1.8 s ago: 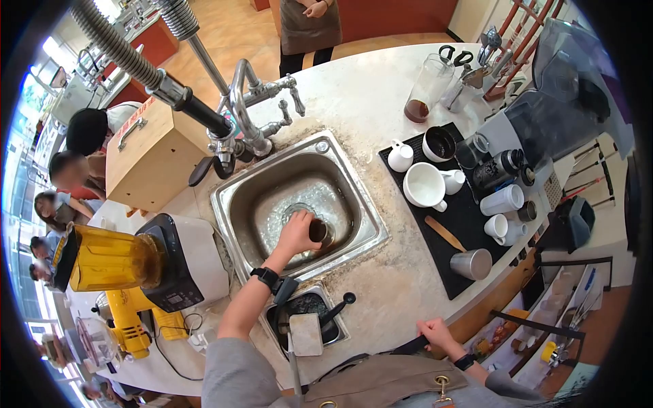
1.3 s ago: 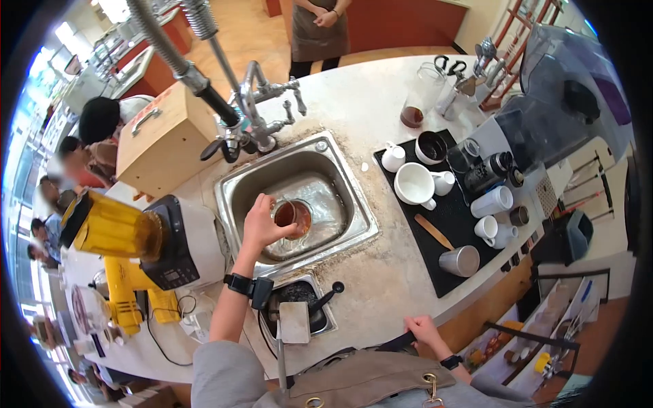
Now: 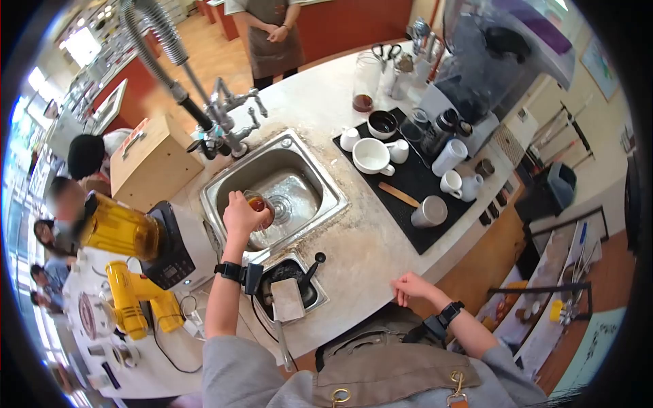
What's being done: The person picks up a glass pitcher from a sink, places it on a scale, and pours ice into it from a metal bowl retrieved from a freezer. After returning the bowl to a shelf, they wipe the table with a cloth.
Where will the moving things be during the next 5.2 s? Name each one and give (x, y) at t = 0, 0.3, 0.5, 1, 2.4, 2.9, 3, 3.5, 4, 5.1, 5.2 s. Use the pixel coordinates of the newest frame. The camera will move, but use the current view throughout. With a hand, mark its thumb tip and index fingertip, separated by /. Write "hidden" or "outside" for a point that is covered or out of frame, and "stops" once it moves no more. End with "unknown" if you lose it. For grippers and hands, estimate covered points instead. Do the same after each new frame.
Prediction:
glass coffee pitcher: (259, 212) (255, 225) (259, 252) (330, 384) outside (107, 360) (106, 353) (106, 348) (112, 351) stops
left hand: (264, 211)/(243, 202) (256, 222)/(234, 216) (262, 257)/(233, 247) (339, 393)/(308, 393) outside (103, 368)/(95, 357) (102, 362)/(94, 350) (103, 358)/(92, 347) (132, 375)/(127, 367) outside outside/(215, 407)
right hand: (393, 285)/(398, 296) (413, 305)/(415, 308) (419, 306)/(419, 306) (417, 326)/(417, 330) (268, 381)/(278, 381) (239, 399)/(245, 400) (230, 407)/outside outside outside outside outside

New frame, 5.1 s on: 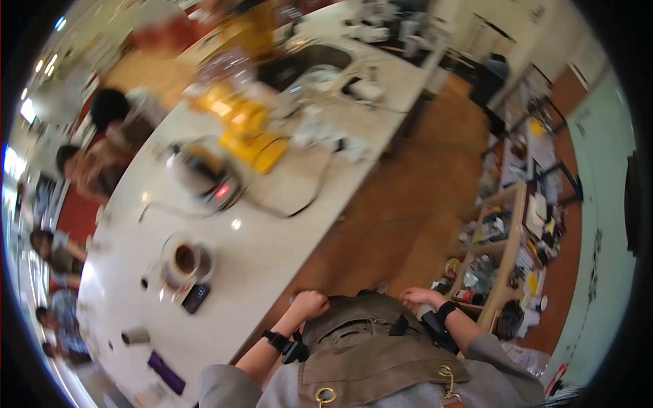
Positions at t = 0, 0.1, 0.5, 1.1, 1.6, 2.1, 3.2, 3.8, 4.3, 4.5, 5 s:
left hand: (327, 304)/(320, 304) (343, 293)/(338, 292) (373, 253)/(369, 252) (457, 130)/(454, 131) (447, 92)/(449, 94) (442, 89)/(441, 88) (461, 119)/(458, 122) stops
right hand: (403, 298)/(401, 298) (424, 295)/(420, 297) (465, 293)/(459, 298) (497, 190)/(497, 194) (478, 99)/(477, 106) (475, 80)/(476, 87) (413, 100)/(415, 102) (417, 94)/(417, 96) (408, 93)/(407, 96) (414, 92)/(414, 93) (420, 90)/(421, 91)

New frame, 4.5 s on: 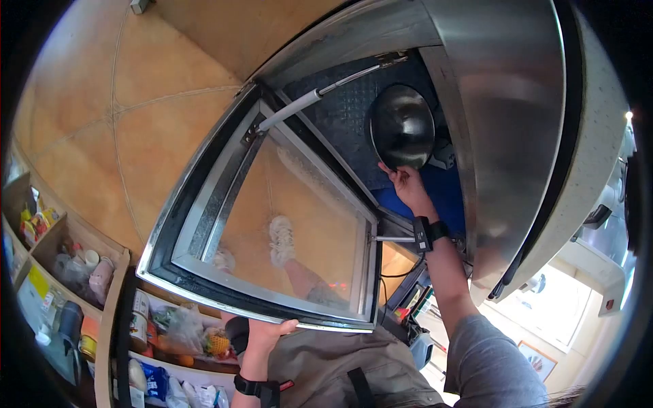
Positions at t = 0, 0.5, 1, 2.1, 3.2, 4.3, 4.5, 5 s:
metal bowl: (401, 128) (409, 145) (371, 295) hidden hidden hidden hidden hidden
glass freezer door: (278, 216) (278, 219) (259, 219) hidden hidden hidden hidden hidden
left hand: (297, 322)/(277, 297) (298, 320)/(279, 297) (299, 326)/(290, 309) unknown
right hand: (399, 166)/(395, 167) (404, 183)/(402, 185) (397, 337)/(380, 332) unknown

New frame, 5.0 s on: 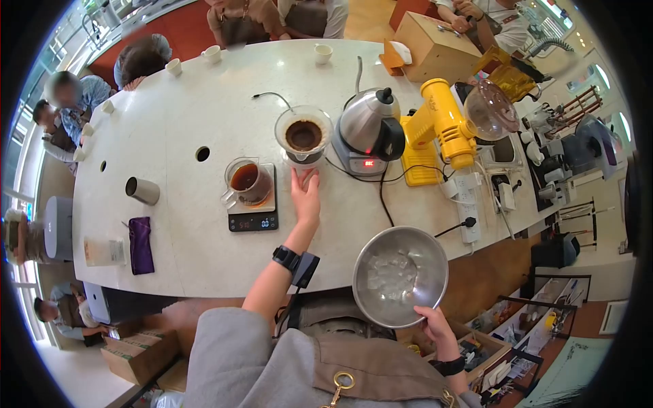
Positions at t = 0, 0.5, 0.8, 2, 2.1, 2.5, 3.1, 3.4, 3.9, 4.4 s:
metal bowl: (400, 276) (384, 241) (343, 216) (300, 123) (291, 121) (277, 110) (277, 117) stops
left hand: (314, 178)/(296, 168) (264, 244)/(266, 232) (222, 243)/(227, 235) (205, 242)/(206, 233) (216, 241)/(218, 234) (224, 235)/(227, 229) (216, 234)/(218, 227) (215, 233)/(218, 227) stops
right hand: (416, 308)/(414, 295) (410, 279)/(406, 261) (370, 264)/(368, 247) (337, 154)/(339, 149) (329, 149)/(330, 143) (311, 133)/(318, 121) (313, 139)/(316, 131) (311, 133)/(314, 126) (310, 133)/(317, 125) (314, 133)/(318, 111)

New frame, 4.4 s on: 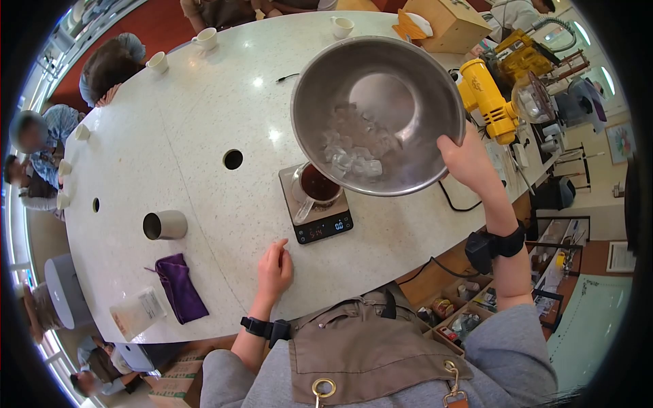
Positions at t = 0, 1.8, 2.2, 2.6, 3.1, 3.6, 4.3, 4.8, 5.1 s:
right hand: (443, 136)/(434, 108) (442, 129)/(434, 96) (440, 131)/(432, 98) (445, 127)/(440, 110) (446, 129)/(438, 93) (449, 130)/(440, 92) (449, 127)/(437, 97) (451, 127)/(440, 108) (441, 143)/(430, 126)

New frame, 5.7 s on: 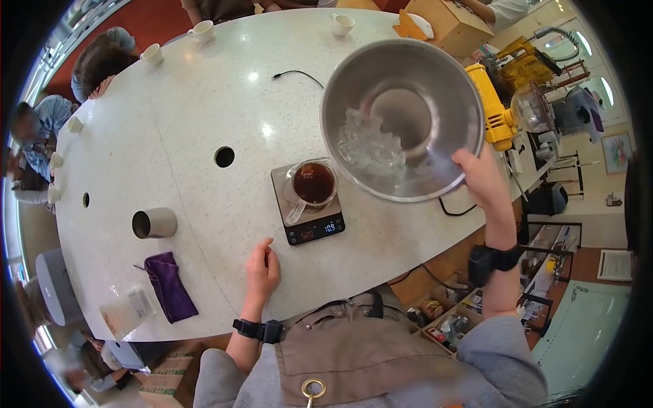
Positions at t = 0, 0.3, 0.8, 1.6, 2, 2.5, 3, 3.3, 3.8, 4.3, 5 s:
metal bowl: (402, 120) (392, 127) (395, 111) (389, 119) (384, 121) (393, 113) (381, 118) (379, 118) (377, 118) (376, 118) (375, 125)
single ice cube: hidden hidden hidden hidden hidden hidden (283, 279) (269, 271) stops
left hand: (271, 253)/(270, 241) (270, 252)/(270, 241) (270, 253)/(271, 242) (270, 253)/(270, 242) (269, 252)/(269, 242) (301, 278)/(297, 260) (289, 281)/(286, 273) (278, 273)/(273, 264) (275, 270)/(268, 263) stops
right hand: (450, 155)/(445, 138) (453, 153)/(445, 137) (462, 132)/(459, 124) (460, 134)/(452, 107) (458, 131)/(449, 107) (457, 129)/(450, 109) (455, 133)/(443, 110) (452, 131)/(444, 100) (453, 131)/(446, 92) (455, 130)/(446, 86) (454, 131)/(441, 85)

